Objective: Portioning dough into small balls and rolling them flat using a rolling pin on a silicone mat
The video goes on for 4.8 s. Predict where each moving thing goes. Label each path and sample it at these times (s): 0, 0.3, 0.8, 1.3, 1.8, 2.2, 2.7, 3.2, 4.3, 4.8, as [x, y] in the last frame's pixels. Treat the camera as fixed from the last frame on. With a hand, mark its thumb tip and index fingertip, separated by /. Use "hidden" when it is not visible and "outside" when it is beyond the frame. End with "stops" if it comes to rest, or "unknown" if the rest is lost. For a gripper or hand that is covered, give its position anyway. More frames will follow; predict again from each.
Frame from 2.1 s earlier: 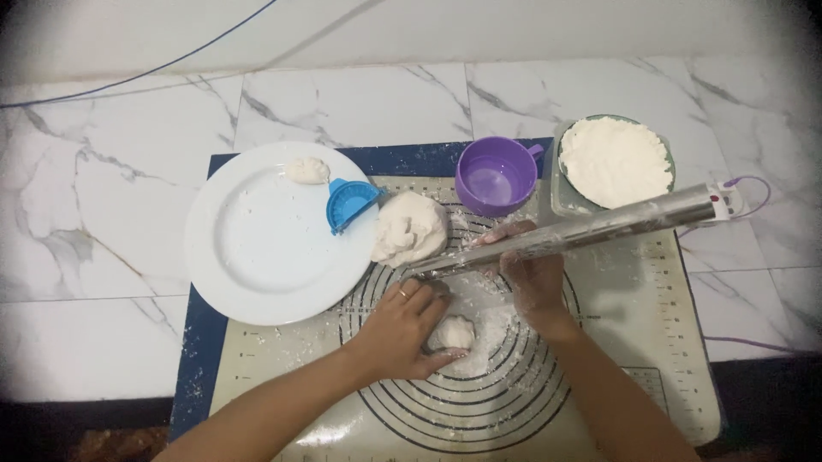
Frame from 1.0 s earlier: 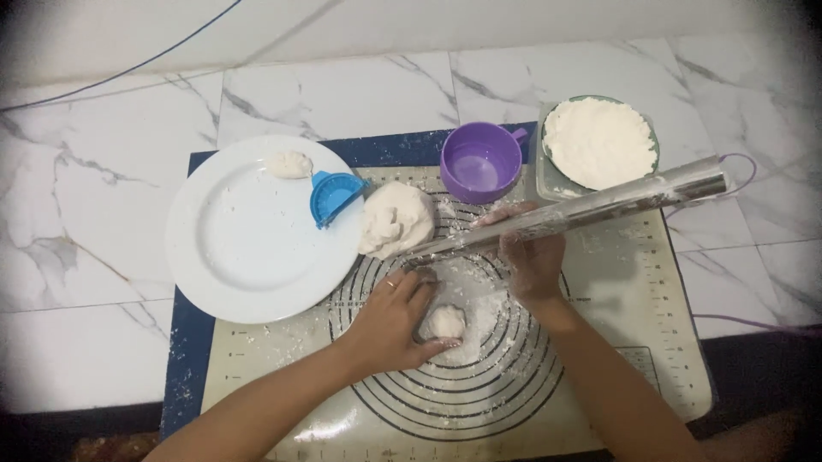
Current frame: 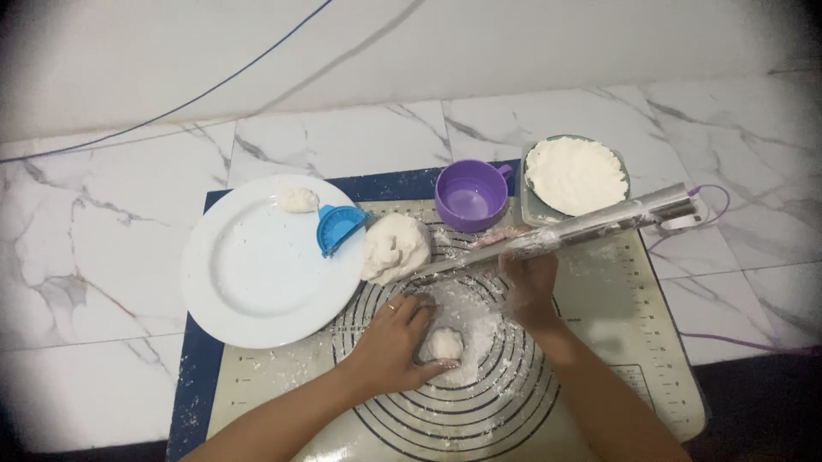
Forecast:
steel rolling pin: [555, 236] [560, 242] [571, 240] [565, 242] [615, 220] [606, 212] [602, 214] [595, 214] [468, 335] [453, 371]
small dough ball: [444, 344] [445, 343] [447, 343] [446, 340] [447, 339] [448, 342] [448, 367] [448, 367] [448, 367] [443, 385]
left hand: [453, 369]/[437, 308] [453, 367]/[438, 307] [459, 365]/[441, 310] [458, 361]/[444, 311] [456, 367]/[439, 319] [457, 364]/[446, 327] [451, 341]/[447, 316] [433, 308]/[427, 296] [390, 357]/[387, 360] [431, 336]/[406, 280]
right hand: [502, 250]/[498, 268] [503, 254]/[493, 250] [521, 255]/[507, 248] [506, 255]/[498, 248] [566, 255]/[548, 241] [566, 246]/[551, 239] [559, 245]/[542, 240] [554, 245]/[538, 242] [466, 350]/[466, 331] [452, 395]/[457, 348]

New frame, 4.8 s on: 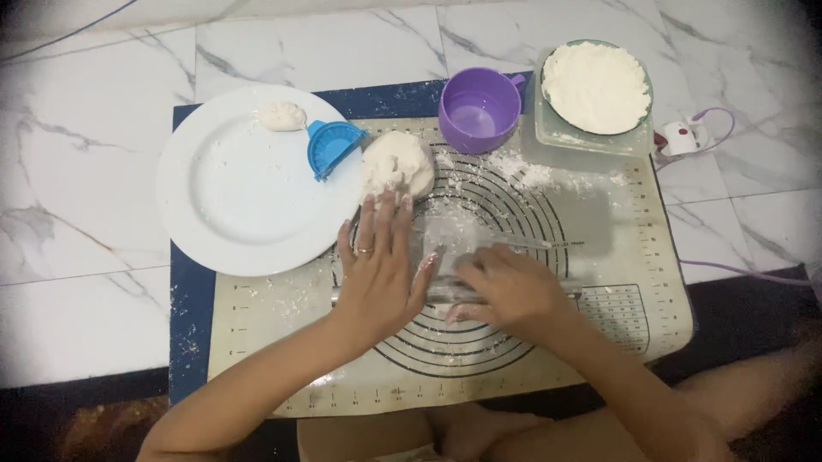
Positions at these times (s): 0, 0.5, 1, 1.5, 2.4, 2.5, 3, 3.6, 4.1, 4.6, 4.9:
steel rolling pin: [456, 294] [454, 291] [451, 288] [447, 279] [454, 298] [453, 289] [455, 300] [456, 304] [456, 295] [456, 282] [458, 293]
small dough ball: [446, 308] [446, 301] [445, 300] [444, 297] [447, 301] [446, 303] [447, 288] [448, 288] [449, 298] stops
left hand: [435, 259]/[408, 202] [438, 260]/[406, 205] [439, 265]/[405, 209] [442, 257]/[405, 192] [445, 285]/[408, 222] [445, 268]/[404, 202] [447, 288]/[409, 224] [447, 298]/[406, 229] [442, 287]/[400, 222] [448, 262]/[401, 204] [450, 277]/[404, 215]
right hand: [453, 317]/[457, 273] [467, 282]/[468, 237] [466, 278]/[469, 232] [464, 268]/[467, 220] [468, 296]/[472, 252] [467, 276]/[472, 231] [468, 298]/[473, 253] [469, 305]/[475, 252] [467, 289]/[474, 240] [469, 260]/[476, 213] [469, 280]/[477, 231]

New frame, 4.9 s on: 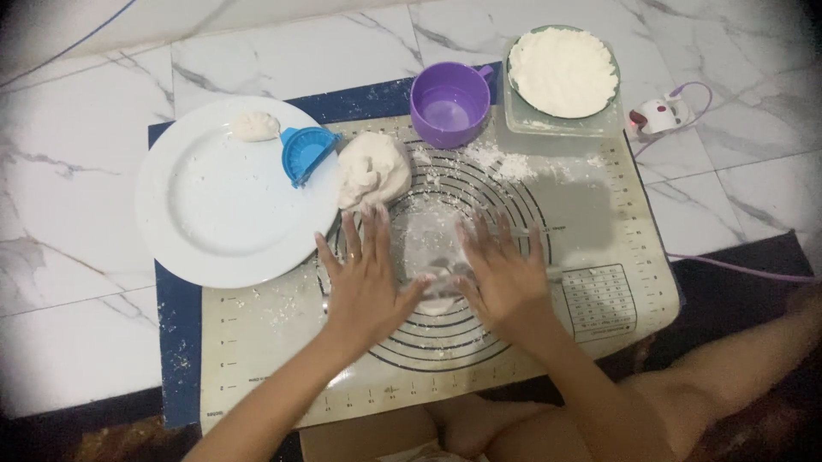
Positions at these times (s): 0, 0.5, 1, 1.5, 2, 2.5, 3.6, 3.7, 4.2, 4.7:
steel rolling pin: [443, 286] [444, 299] [441, 274] [439, 275] [443, 296] [444, 286] [443, 280] [443, 279] [484, 282] [555, 221]
small dough ball: [437, 295] [434, 281] [435, 296] [433, 297] [433, 278] [435, 289] [437, 301] [437, 299] [435, 298] [436, 287]
left hand: [433, 271]/[384, 213] [441, 304]/[394, 245] [438, 261]/[395, 200] [445, 260]/[391, 191] [451, 308]/[395, 230] [449, 288]/[400, 217] [442, 264]/[400, 207] [442, 267]/[400, 210] [418, 259]/[411, 207] [456, 316]/[449, 261]
right hand: [454, 272]/[458, 223] [456, 297]/[467, 246] [449, 247]/[461, 196] [450, 246]/[460, 198] [457, 287]/[468, 232] [450, 275]/[465, 228] [455, 260]/[465, 211] [455, 263]/[466, 210] [480, 291]/[476, 258] [565, 247]/[590, 212]

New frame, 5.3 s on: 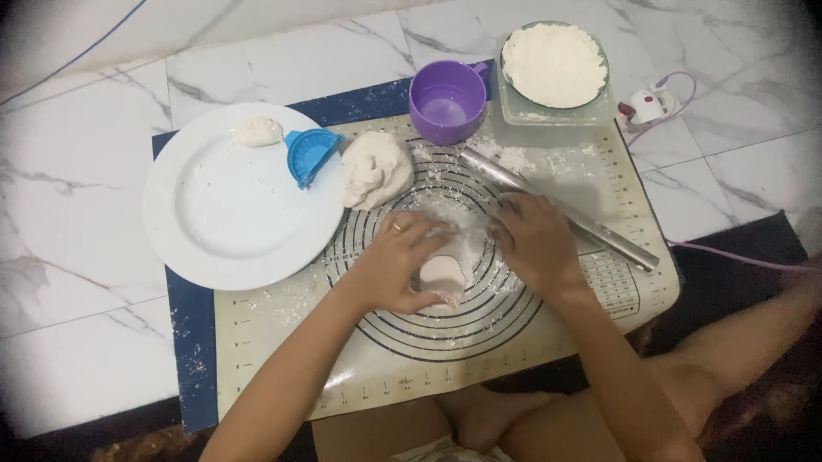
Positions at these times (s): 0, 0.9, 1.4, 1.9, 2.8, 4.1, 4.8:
steel rolling pin: [557, 208] [557, 208] [557, 208] [557, 208] [525, 239] [454, 255] [455, 261]
small dough ball: [442, 276] [443, 280] [444, 287] [403, 215] [386, 210] [429, 268] [431, 278]
left hand: [458, 315]/[452, 246] [457, 288]/[453, 238] [462, 301]/[454, 259] [408, 210]/[392, 215] [377, 197]/[367, 201] [428, 238]/[383, 188] [430, 252]/[391, 192]
right hand: [497, 228]/[498, 213] [506, 258]/[507, 258] [488, 282]/[508, 291] [525, 245]/[539, 237] [516, 254]/[517, 233] [460, 268]/[454, 245] [455, 237]/[469, 194]

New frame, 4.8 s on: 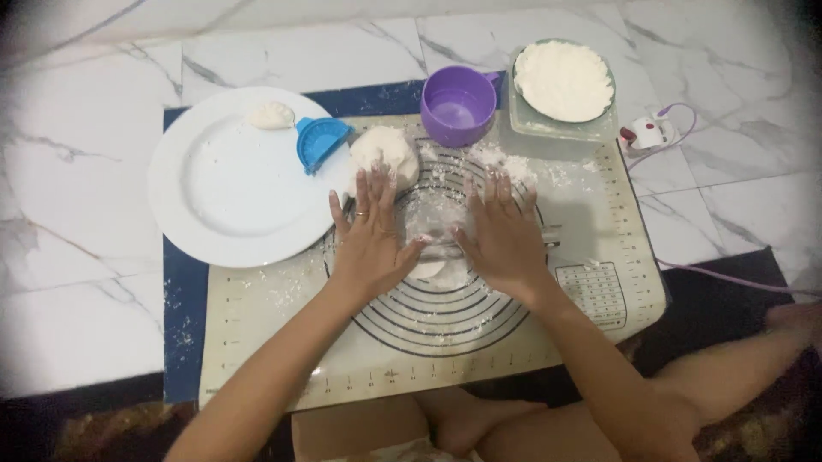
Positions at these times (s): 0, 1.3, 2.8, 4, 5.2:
small dough ball: [425, 266] [424, 259] [428, 263] [418, 226] [424, 242]
left hand: [427, 238]/[395, 177] [430, 220]/[381, 156] [430, 215]/[377, 157] [426, 236]/[374, 178] [433, 249]/[381, 199]
right hand: [452, 226]/[470, 188] [446, 215]/[460, 165] [443, 219]/[462, 179] [452, 239]/[445, 189] [454, 252]/[455, 203]

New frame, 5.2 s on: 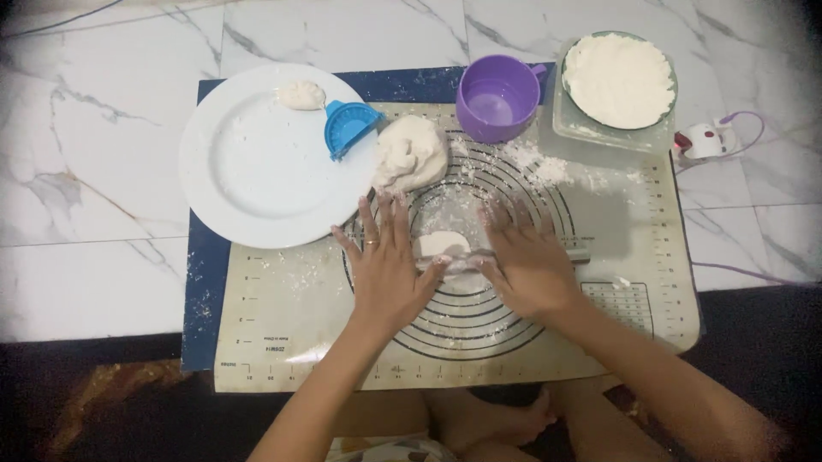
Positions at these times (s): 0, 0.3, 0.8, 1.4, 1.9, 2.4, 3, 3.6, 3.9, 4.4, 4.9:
steel rolling pin: [473, 262] [468, 245] [469, 256] [471, 264] [469, 250] [470, 268] [464, 241] [464, 243] stops
small dough ball: [442, 248] [445, 264] [444, 257] [444, 249] [445, 258] [443, 251] [443, 263] stops
left hand: [451, 257]/[402, 198] [454, 218]/[407, 162] [451, 242]/[405, 176] [447, 265]/[400, 200] [449, 242]/[402, 172] [459, 276]/[404, 205] [445, 217]/[393, 154] [440, 216]/[385, 159] [440, 209]/[386, 155] [449, 217]/[396, 159] [449, 227]/[399, 160]
right hand: [472, 262]/[479, 209] [469, 223]/[473, 181] [476, 233]/[480, 191] [476, 262]/[489, 215] [468, 233]/[479, 186] [474, 273]/[485, 224] [463, 216]/[474, 162] [462, 222]/[470, 170] [465, 223]/[472, 175] [462, 227]/[474, 176] [463, 234]/[475, 188]

